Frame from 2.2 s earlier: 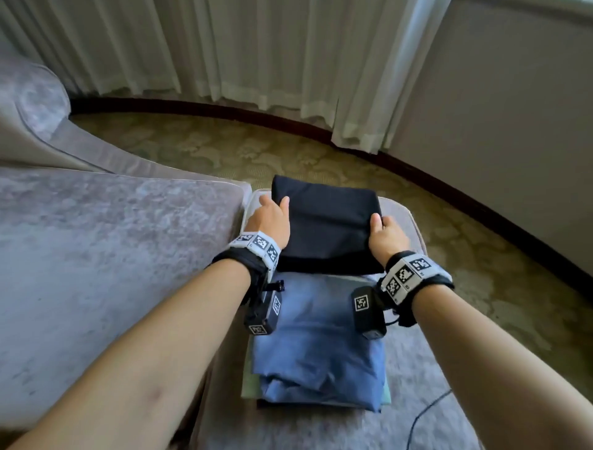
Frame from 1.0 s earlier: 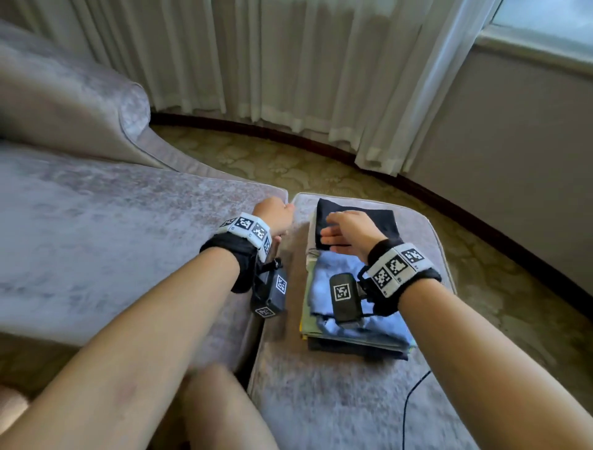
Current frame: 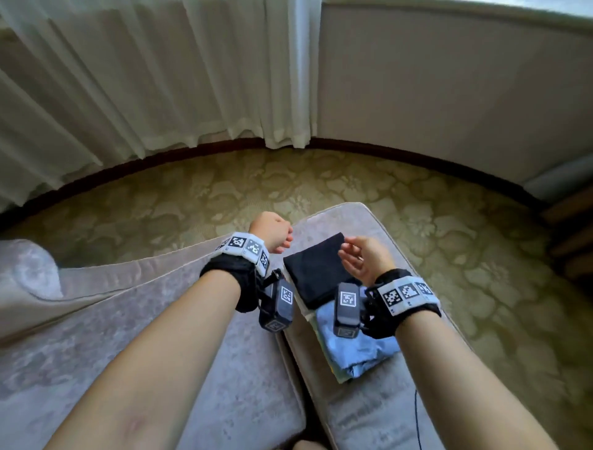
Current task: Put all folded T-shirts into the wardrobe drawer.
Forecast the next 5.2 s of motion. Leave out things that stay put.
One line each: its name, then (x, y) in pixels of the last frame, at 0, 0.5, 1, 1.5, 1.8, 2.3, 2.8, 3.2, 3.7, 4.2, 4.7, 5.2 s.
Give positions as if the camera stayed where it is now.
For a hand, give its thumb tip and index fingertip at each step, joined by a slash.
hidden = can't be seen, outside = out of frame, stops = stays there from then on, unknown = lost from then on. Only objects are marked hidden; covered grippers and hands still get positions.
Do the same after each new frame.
folded black T-shirt: (318, 269) (318, 269) (331, 276) (330, 281) (340, 298) outside outside hidden hidden hidden hidden hidden
stack of folded blue, green and yellow T-shirts: (357, 345) (353, 323) (357, 328) (363, 328) (379, 358) outside hidden hidden hidden hidden hidden hidden
stack of folded white and grey T-shirts: (303, 307) (303, 307) (302, 313) (301, 316) (306, 335) (537, 445) outside hidden hidden hidden hidden hidden
left hand: (282, 231)/(289, 234) (321, 252)/(315, 250) (334, 269)/(319, 261) (330, 275)/(320, 268) (343, 294)/(331, 287) outside unknown
right hand: (347, 240)/(344, 241) (385, 324)/(388, 343) (363, 324)/(366, 337) (364, 322)/(370, 328) (382, 351)/(388, 357) outside unknown

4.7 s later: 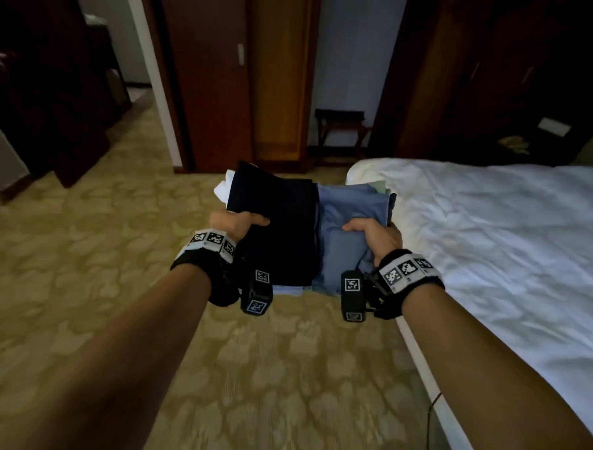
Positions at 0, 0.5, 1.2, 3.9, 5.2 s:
folded black T-shirt: (276, 227) (286, 58) outside hidden hidden
stack of folded blue, green and yellow T-shirts: (352, 235) (329, 67) outside outside outside
stack of folded white and grey T-shirts: (223, 189) (254, 27) outside hidden outside
left hand: (269, 220)/(254, 220) (284, 45)/(271, 41) outside outside outside
right hand: (346, 225)/(360, 217) (322, 53)/(330, 52) outside unknown

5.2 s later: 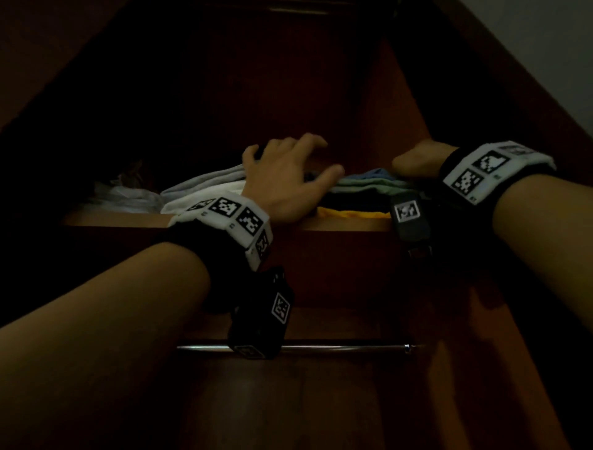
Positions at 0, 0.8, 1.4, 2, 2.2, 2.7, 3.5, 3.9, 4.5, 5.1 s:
folded black T-shirt: hidden (200, 157) (234, 140) (196, 146) (196, 154) (192, 171) (295, 159) stops
stack of folded blue, green and yellow T-shirts: (359, 193) (306, 207) (306, 207) (306, 207) (306, 207) (306, 207) (353, 199) (351, 197) (368, 189) (366, 186)
stack of folded white and grey T-shirts: (211, 190) (229, 188) (244, 180) (228, 186) (232, 189) (226, 198) (286, 199) (296, 192) (217, 180) (217, 180)
left hand: (339, 162)/(326, 143) (202, 206)/(200, 151) (226, 165)/(177, 162) (190, 176)/(190, 190) (208, 174)/(177, 160) (217, 204)/(212, 170) (307, 199)/(279, 192) (312, 192)/(288, 171) (359, 193)/(331, 165) (345, 172)/(338, 178)
right hand: (396, 173)/(400, 176) (238, 214)/(266, 131) (295, 197)/(297, 137) (265, 177)/(275, 136) (286, 184)/(265, 156) (252, 187)/(252, 180) (367, 215)/(355, 183) (358, 202)/(365, 192) (374, 159)/(371, 174) (399, 150)/(391, 156)

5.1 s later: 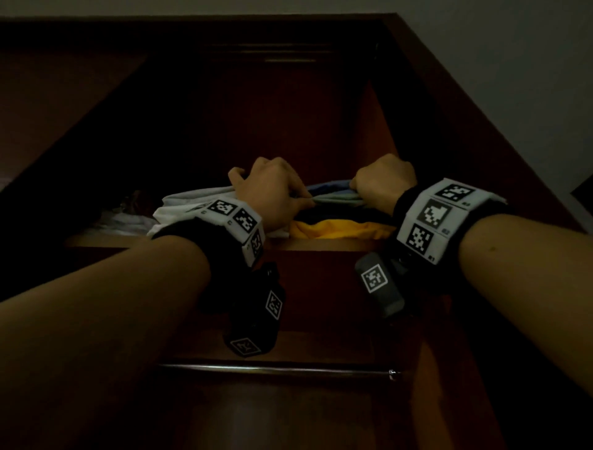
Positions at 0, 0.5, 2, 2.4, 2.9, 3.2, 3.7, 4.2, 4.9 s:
folded black T-shirt: (243, 186) (243, 186) (243, 186) (243, 186) (243, 186) (243, 186) (178, 179) (180, 180) (177, 183)
stack of folded blue, green and yellow T-shirts: (338, 210) (338, 210) (324, 211) (332, 210) (328, 221) stops
stack of folded white and grey T-shirts: (190, 206) (190, 206) (190, 206) (190, 206) (190, 206) (190, 206) (217, 212) (218, 213) (203, 217)
left hand: (314, 197)/(308, 202) (304, 184)/(303, 166) (311, 204)/(295, 176) (310, 215)/(303, 199) (290, 187)/(297, 166) (239, 170)/(238, 165) (211, 206)/(169, 188) (207, 191)/(180, 216) (186, 182)/(166, 213)
right hand: (367, 176)/(363, 182) (370, 174)/(371, 182) (341, 223)/(325, 166) (372, 223)/(353, 171) (346, 182)/(329, 143) (330, 181)/(325, 184) (241, 178)/(259, 178) (243, 182)/(260, 172) (182, 186)/(198, 173)

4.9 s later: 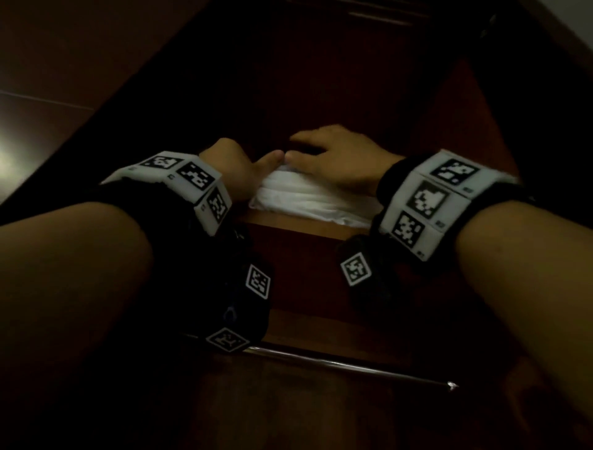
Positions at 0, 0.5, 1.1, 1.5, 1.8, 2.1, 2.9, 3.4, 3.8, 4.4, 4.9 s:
folded black T-shirt: (312, 156) (308, 157) (321, 157) (321, 158) (323, 161) (335, 160) (346, 160) (353, 159) (353, 159) (338, 158) (332, 155)
stack of folded blue, green and yellow T-shirts: (418, 219) (418, 219) (418, 219) (418, 219) (418, 219) (418, 219) (448, 216) (437, 220) stops
stack of folded white and grey T-shirts: (310, 197) (322, 195) (324, 196) (325, 197) (323, 198) (335, 200) (371, 214) (371, 214) (331, 201) (329, 196) (330, 196)
left hand: (281, 149)/(251, 180) (287, 155)/(263, 168) (301, 164)/(269, 151) (293, 155)/(280, 160) (294, 162)/(297, 151) (293, 168)/(294, 155) (402, 178)/(411, 174) (309, 151)/(300, 116) (300, 166)/(264, 179) (296, 155)/(278, 162) (277, 142)/(265, 165)
right hand: (285, 154)/(292, 140) (340, 131)/(341, 119) (375, 164)/(372, 148) (366, 163)/(369, 178) (360, 161)/(349, 148) (426, 155)/(412, 158) (465, 167)/(456, 183) (401, 184)/(374, 166) (420, 172)/(397, 187) (394, 187)/(369, 175) (402, 176)/(382, 168)

